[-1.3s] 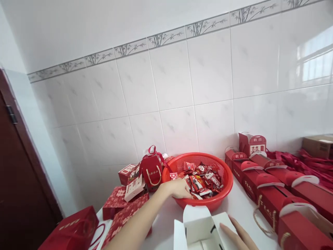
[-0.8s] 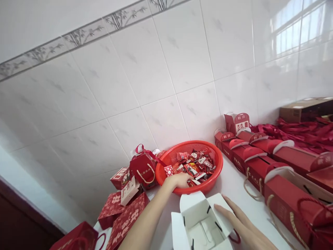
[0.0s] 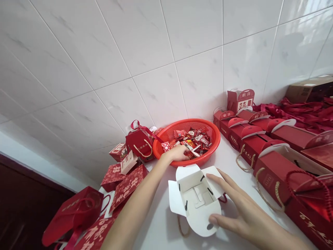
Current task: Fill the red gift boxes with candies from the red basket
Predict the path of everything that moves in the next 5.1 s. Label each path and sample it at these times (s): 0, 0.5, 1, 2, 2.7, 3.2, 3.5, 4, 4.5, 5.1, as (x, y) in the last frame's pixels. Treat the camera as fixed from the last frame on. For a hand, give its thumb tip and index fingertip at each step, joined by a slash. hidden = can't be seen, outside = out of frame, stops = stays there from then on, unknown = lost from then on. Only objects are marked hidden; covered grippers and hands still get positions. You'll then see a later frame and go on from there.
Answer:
red-orange wrapped candy: hidden (188, 144) (181, 135) (179, 135) (196, 212) stops
left hand: (187, 159)/(187, 160) (190, 143)/(182, 146) (187, 137)/(180, 143) (182, 135)/(181, 136) (177, 148)/(181, 148) unknown
right hand: (213, 214)/(206, 176) (212, 214)/(206, 177) (212, 214)/(205, 176) (214, 216)/(205, 178) (213, 216)/(204, 179) (214, 217)/(204, 179) (214, 216)/(203, 178) (216, 219)/(203, 179) (215, 220)/(203, 181) (214, 219)/(202, 182)

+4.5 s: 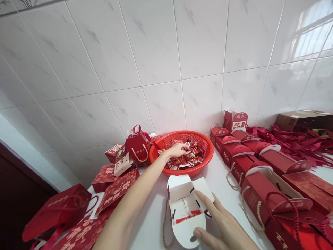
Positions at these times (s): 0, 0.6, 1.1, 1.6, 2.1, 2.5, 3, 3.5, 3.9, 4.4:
bunch of dark red and white wrapped candies: hidden hidden hidden hidden (190, 152) (187, 145) (179, 141) (178, 142) (180, 144) (188, 149)
left hand: (185, 153)/(189, 150) (190, 162)/(192, 161) (191, 165)/(196, 160) (192, 170)/(202, 162) (191, 158)/(193, 158) (192, 148)/(188, 149) (186, 139)/(181, 145) (183, 152)/(181, 144) (184, 153)/(183, 147) (188, 159)/(190, 157)

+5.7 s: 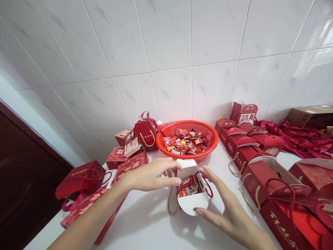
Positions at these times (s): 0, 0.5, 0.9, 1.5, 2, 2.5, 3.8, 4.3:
small red gift box with white interior and rope handles: (191, 189) (191, 194) (199, 203) (207, 192) (248, 118) (271, 134) (270, 138) (270, 138)
red floral paper gift bag: (91, 207) (91, 207) (91, 207) (91, 207) (91, 207) (91, 207) (107, 226) (186, 207)
left hand: (183, 182)/(184, 175) (181, 180)/(182, 161) (196, 193)/(196, 183) (209, 192)/(205, 169) (249, 119)/(242, 106) (280, 132)/(268, 119) (103, 247)/(115, 203) (168, 248)/(177, 197)
right hand: (199, 208)/(203, 170) (202, 198)/(197, 178) (203, 188)/(202, 173) (237, 182)/(237, 170) (229, 198)/(229, 187) (224, 189)/(222, 180) (213, 192)/(210, 187) (210, 190)/(202, 178)

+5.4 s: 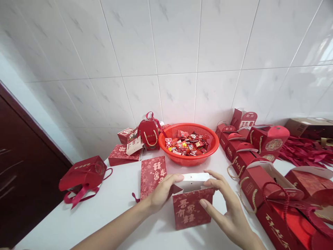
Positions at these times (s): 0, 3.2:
red floral paper gift bag: (193, 203) (197, 196)
left hand: (187, 175)/(196, 180) (192, 193)/(193, 192)

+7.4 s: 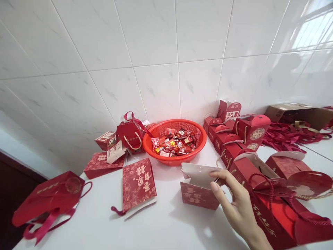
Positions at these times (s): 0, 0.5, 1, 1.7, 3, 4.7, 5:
handful of red wrapped candies: hidden hidden hidden hidden (168, 135) (171, 142) (169, 137)

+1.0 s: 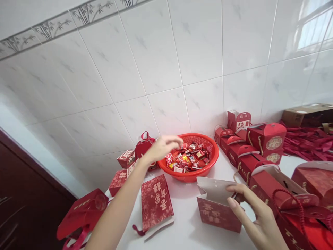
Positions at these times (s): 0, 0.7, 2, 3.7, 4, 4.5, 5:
handful of red wrapped candies: hidden hidden (180, 149) (184, 156) (181, 151) (196, 165) (194, 167)

